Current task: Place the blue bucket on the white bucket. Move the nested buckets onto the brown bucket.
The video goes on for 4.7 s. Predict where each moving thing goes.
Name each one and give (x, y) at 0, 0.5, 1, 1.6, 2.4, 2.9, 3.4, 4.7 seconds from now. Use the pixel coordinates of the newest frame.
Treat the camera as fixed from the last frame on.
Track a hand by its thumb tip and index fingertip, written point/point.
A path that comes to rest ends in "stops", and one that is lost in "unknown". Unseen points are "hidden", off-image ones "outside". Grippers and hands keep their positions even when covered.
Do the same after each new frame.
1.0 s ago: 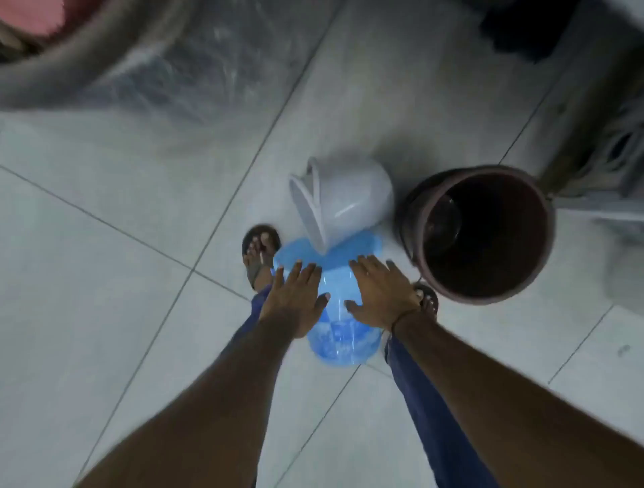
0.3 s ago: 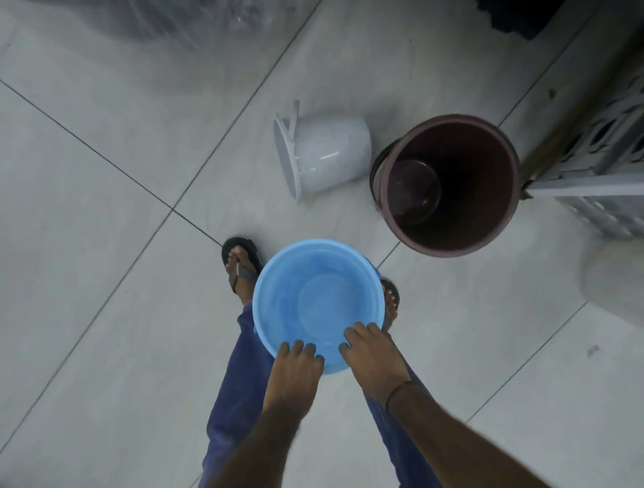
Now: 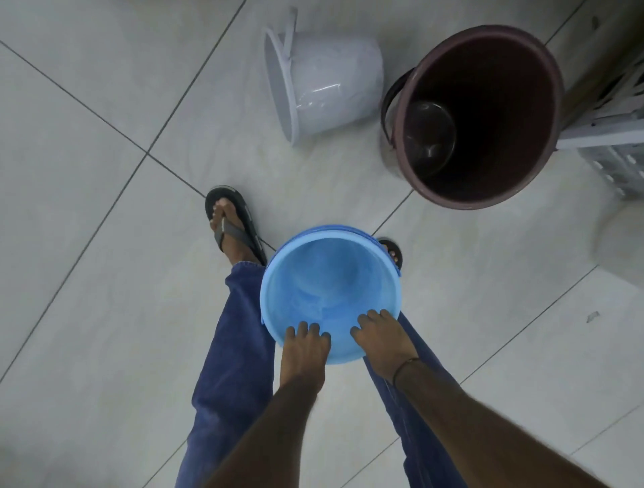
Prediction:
blue plastic bucket: (330, 294) (332, 310) (332, 310) (332, 310) (332, 310) (332, 310) (331, 297) (474, 137)
small white plastic bucket: (324, 83) (324, 83) (305, 87) (302, 142) (317, 336) (321, 305) (326, 303) (466, 150)
left hand: (311, 359)/(318, 343) (291, 225)/(293, 229) (285, 116)/(287, 125) (273, 186)/(276, 179) outside (288, 374)/(286, 368) (273, 360)/(279, 356) (417, 204)/(437, 194)
right hand: (372, 343)/(360, 331) (349, 213)/(332, 201) (292, 36)/(291, 54) (328, 181)/(326, 176) outside (353, 370)/(350, 363) (349, 372)/(344, 362) (514, 235)/(505, 206)

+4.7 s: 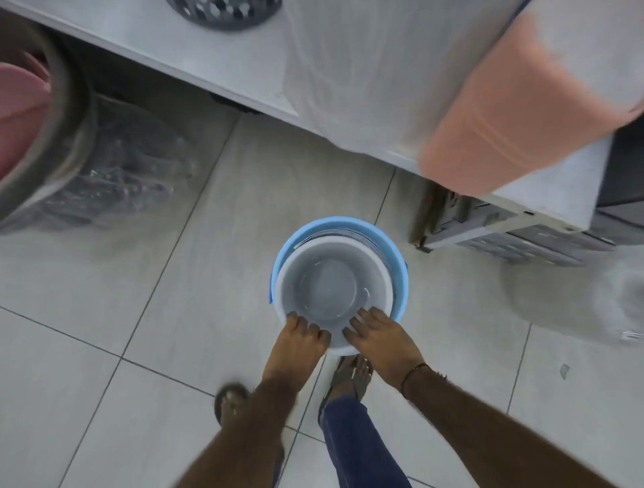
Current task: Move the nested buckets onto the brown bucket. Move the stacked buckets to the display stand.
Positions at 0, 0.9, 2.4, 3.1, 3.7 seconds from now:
blue plastic bucket: (339, 280) (339, 301) (180, 239) hidden outside
small white plastic bucket: (334, 293) (333, 297) (87, 237) hidden outside
brown plastic bucket: hidden (329, 238) (196, 297) hidden outside
left hand: (296, 354)/(308, 341) (293, 285)/(273, 285) outside unknown
right hand: (374, 353)/(357, 334) (377, 284)/(398, 279) (178, 205)/(246, 213) unknown

